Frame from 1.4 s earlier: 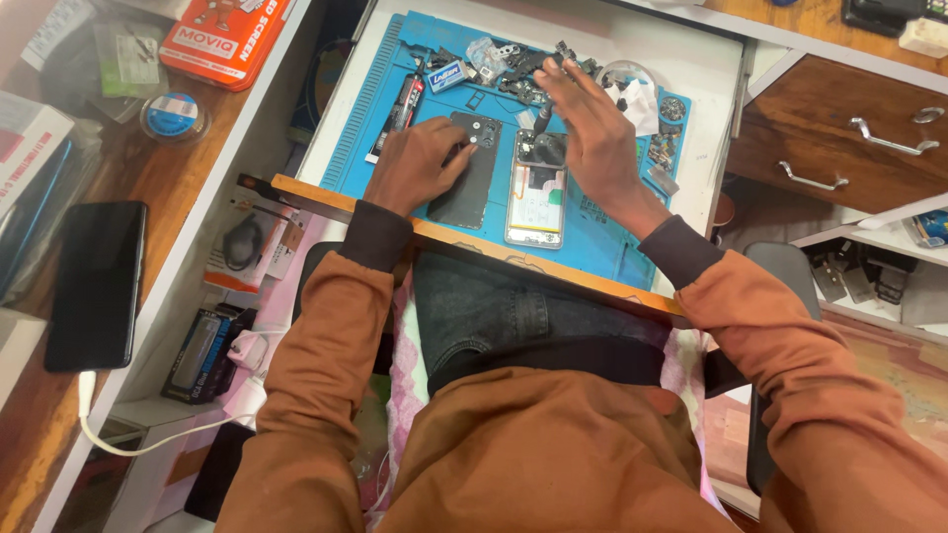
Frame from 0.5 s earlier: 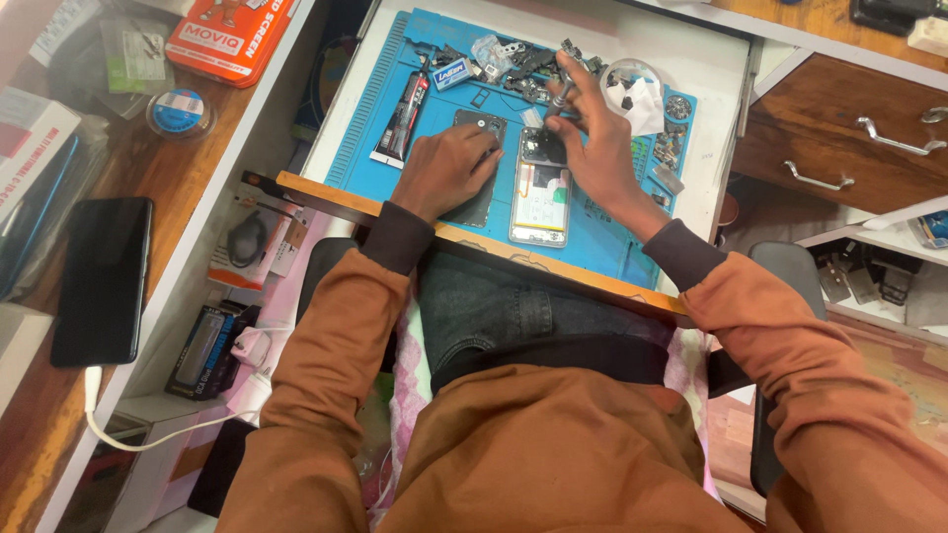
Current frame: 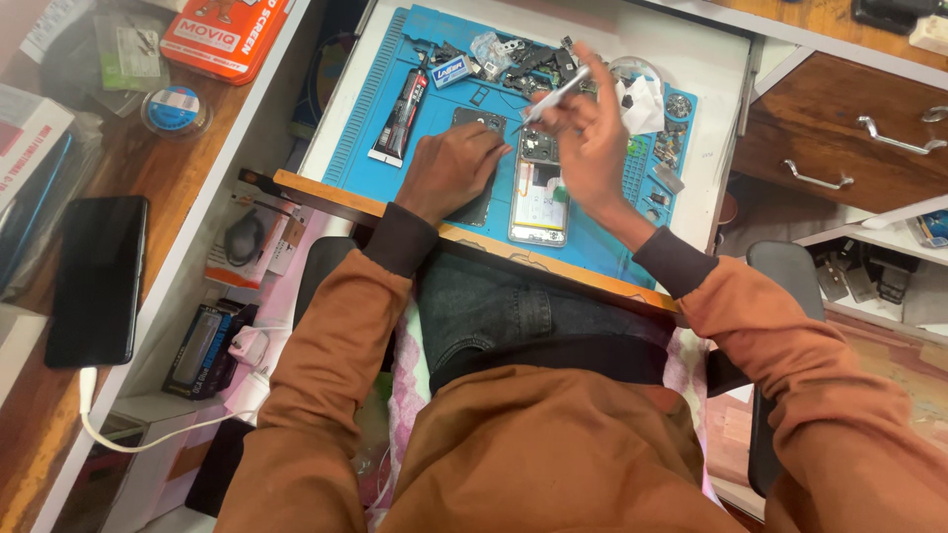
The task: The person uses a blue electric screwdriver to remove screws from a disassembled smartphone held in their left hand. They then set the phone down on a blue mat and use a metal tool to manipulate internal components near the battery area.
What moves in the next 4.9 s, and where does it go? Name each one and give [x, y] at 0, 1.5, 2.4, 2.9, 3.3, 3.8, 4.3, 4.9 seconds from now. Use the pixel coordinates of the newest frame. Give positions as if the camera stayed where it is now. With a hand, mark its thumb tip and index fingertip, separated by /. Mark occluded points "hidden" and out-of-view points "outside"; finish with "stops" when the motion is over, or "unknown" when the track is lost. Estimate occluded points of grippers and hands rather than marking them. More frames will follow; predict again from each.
slim silver precision screwdriver: [554, 96] [548, 95] [539, 100] [560, 91] [552, 95] [533, 102] [537, 97] [540, 92]
left hand: [508, 149]/[494, 150] [483, 151]/[461, 155] [511, 149]/[499, 148] [488, 155]/[461, 164] [484, 165]/[457, 168] [479, 151]/[456, 164] [493, 189]/[458, 177] [490, 154]/[478, 147]
right hand: [547, 111]/[584, 48] [566, 106]/[542, 55] [541, 113]/[563, 46] [553, 100]/[578, 41] [542, 108]/[555, 50] [562, 109]/[525, 63] [550, 107]/[539, 55] [546, 109]/[543, 50]

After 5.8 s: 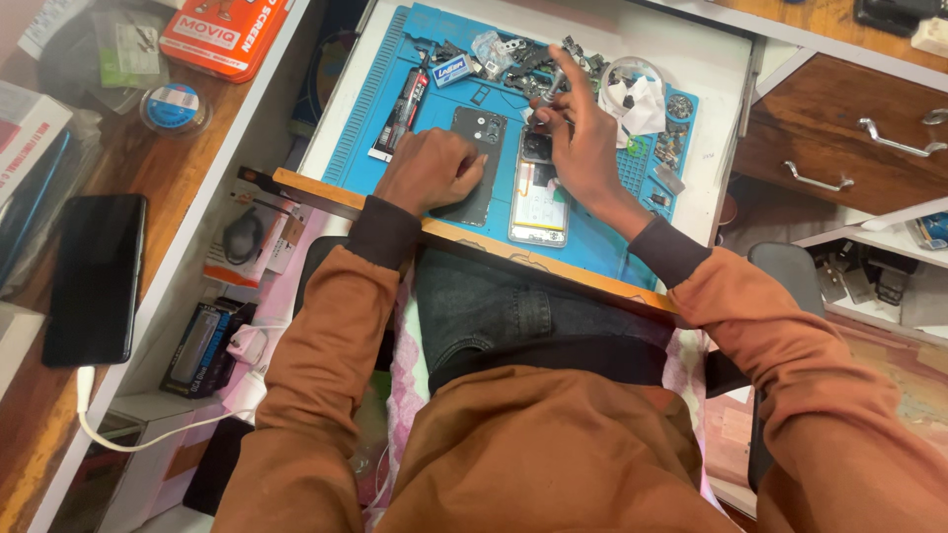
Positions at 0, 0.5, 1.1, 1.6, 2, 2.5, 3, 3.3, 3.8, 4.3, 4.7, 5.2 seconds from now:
slim silver precision screwdriver: [548, 95] [536, 98] [534, 106] [540, 102] [559, 99] [555, 101] [551, 104] [561, 100] [561, 109] [539, 110] [528, 116] [521, 123]
left hand: [482, 160]/[460, 170] [477, 157]/[457, 165] [492, 153]/[470, 163] [505, 155]/[497, 151] [505, 162]/[493, 159] [508, 160]/[501, 152] [517, 153]/[511, 141] [512, 146]/[507, 140] [515, 138]/[506, 139] [469, 155]/[457, 148] [465, 154]/[458, 149] [464, 145]/[456, 141]
right hand: [543, 109]/[555, 49] [554, 113]/[529, 66] [566, 115]/[530, 66] [535, 119]/[559, 54] [552, 114]/[571, 53] [557, 112]/[578, 50] [556, 108]/[583, 46] [560, 108]/[588, 43] [556, 121]/[581, 56] [540, 127]/[545, 64] [524, 130]/[529, 72] [516, 140]/[508, 92]

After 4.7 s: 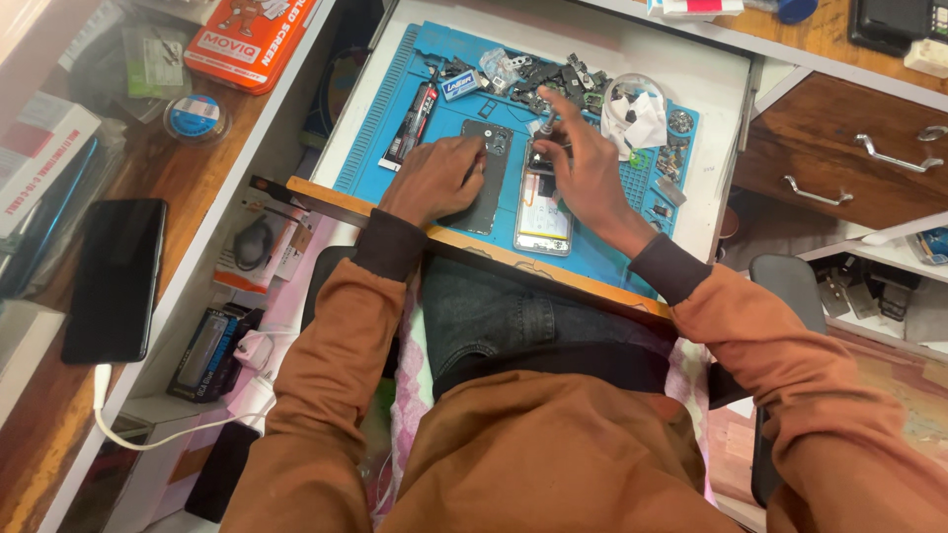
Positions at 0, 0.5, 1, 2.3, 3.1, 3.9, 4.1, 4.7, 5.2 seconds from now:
slim silver precision screwdriver: [541, 129] [534, 135] [537, 137] [552, 129] [596, 204] [587, 213] [585, 219] [583, 210] [586, 205]
left hand: [479, 165]/[472, 160] [479, 157]/[471, 153] [480, 150]/[465, 158] [522, 169]/[511, 167] [491, 168]/[466, 168] [549, 224]/[540, 205] [541, 252]/[548, 220] [536, 240]/[536, 227] [548, 244]/[537, 221]
right hand: [537, 143]/[543, 88] [529, 152]/[523, 106] [570, 137]/[527, 100] [552, 139]/[575, 81] [593, 217]/[606, 160] [593, 224]/[584, 189] [612, 217]/[588, 183] [619, 215]/[590, 174] [607, 210]/[595, 166]

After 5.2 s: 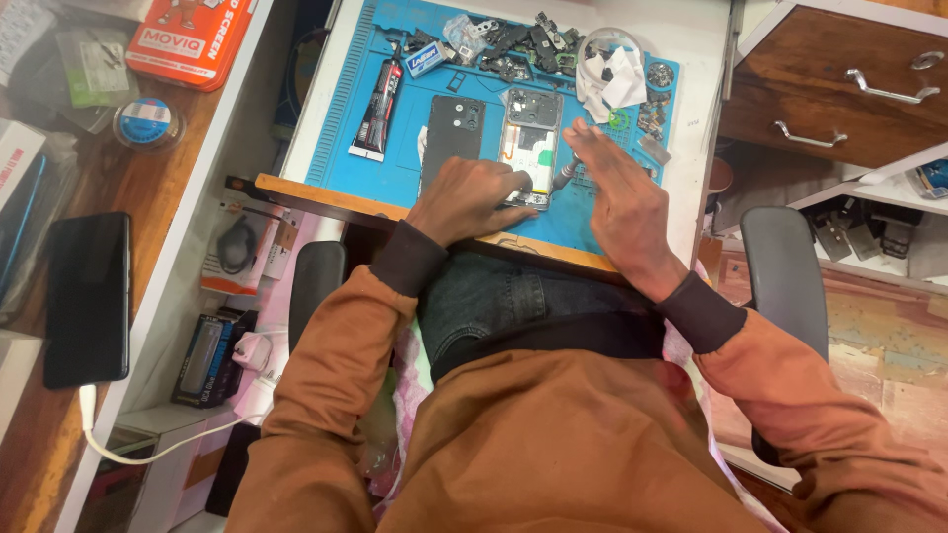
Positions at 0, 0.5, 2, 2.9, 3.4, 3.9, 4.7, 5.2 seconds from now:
left hand: [533, 216]/[520, 193] [544, 200]/[531, 194] [480, 151]/[454, 163] [532, 210]/[524, 183] [534, 212]/[522, 189] [545, 210]/[525, 201] [541, 205]/[528, 195] [508, 179]/[507, 167]
right hand: [590, 175]/[572, 130] [571, 172]/[597, 109] [581, 182]/[559, 147] [568, 185]/[557, 145] [583, 176]/[559, 140] [558, 185]/[570, 126] [571, 178]/[585, 114] [565, 174]/[590, 110]

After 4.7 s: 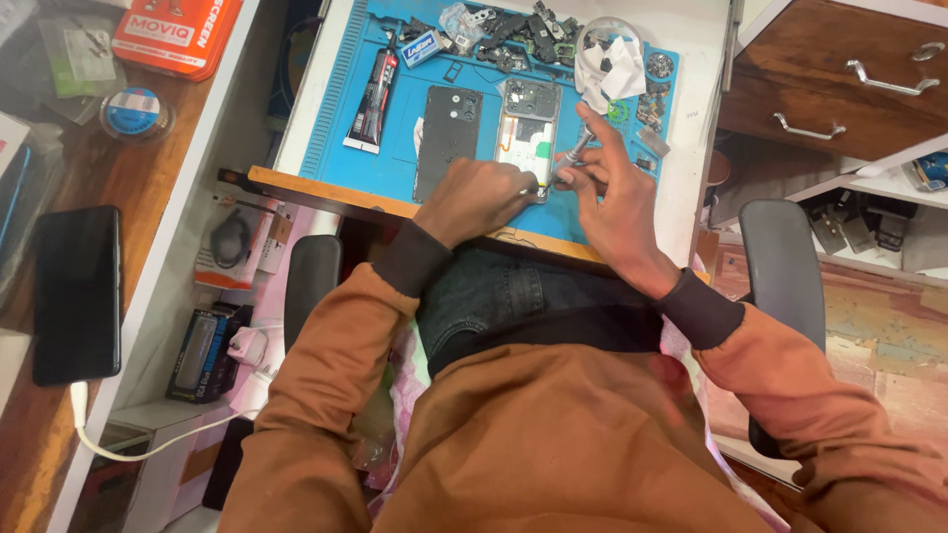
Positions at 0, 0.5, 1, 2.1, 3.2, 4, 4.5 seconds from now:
slim silver precision screwdriver: [572, 154] [569, 153] [545, 166] [532, 173] [535, 174] [555, 154] [548, 161]
left hand: [537, 200]/[524, 190] [504, 174]/[503, 162] [456, 148]/[439, 147] [507, 202]/[497, 175] [510, 205]/[506, 183] [508, 195]/[505, 186] [456, 150]/[443, 147]
right hand: [567, 173]/[582, 107] [562, 168]/[586, 103] [536, 181]/[547, 123] [552, 171]/[528, 140] [566, 174]/[530, 138] [551, 167]/[575, 103] [544, 171]/[554, 111]

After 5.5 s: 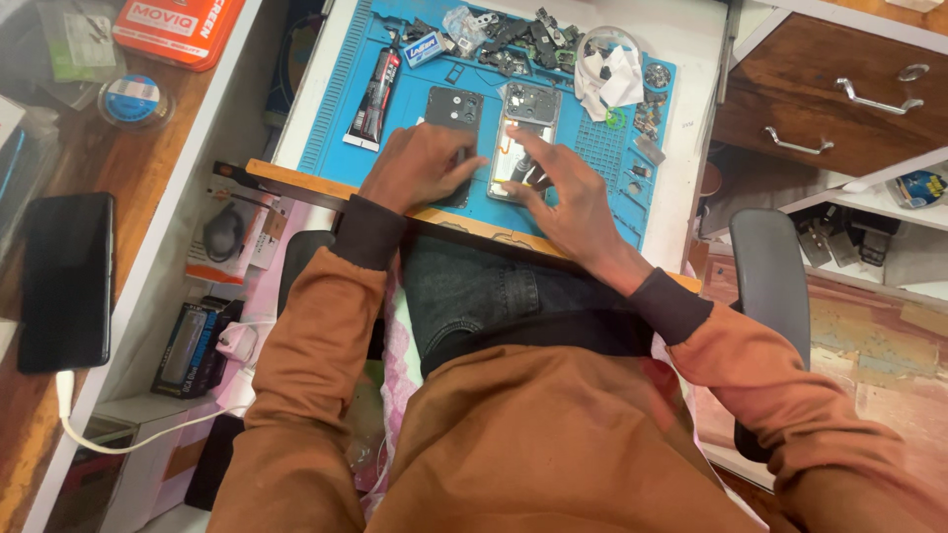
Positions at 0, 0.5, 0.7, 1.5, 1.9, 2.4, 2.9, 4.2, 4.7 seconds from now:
slim silver precision screwdriver: [521, 166] [524, 163] [524, 162] [525, 165] [528, 164] [526, 167] [542, 149] [502, 162] [507, 157]
left hand: [483, 163]/[467, 155] [500, 203]/[493, 169] [501, 202]/[496, 170] [502, 199]/[503, 177] [502, 200]/[503, 177] [503, 204]/[504, 178] [492, 178]/[492, 166] [479, 186]/[471, 159] [478, 195]/[476, 164]
right hand: [507, 188]/[516, 128] [534, 174]/[518, 125] [537, 169]/[518, 128] [553, 166]/[519, 126] [532, 175]/[520, 129] [546, 170]/[521, 128] [540, 159]/[558, 102] [528, 161]/[492, 126] [532, 173]/[501, 123]

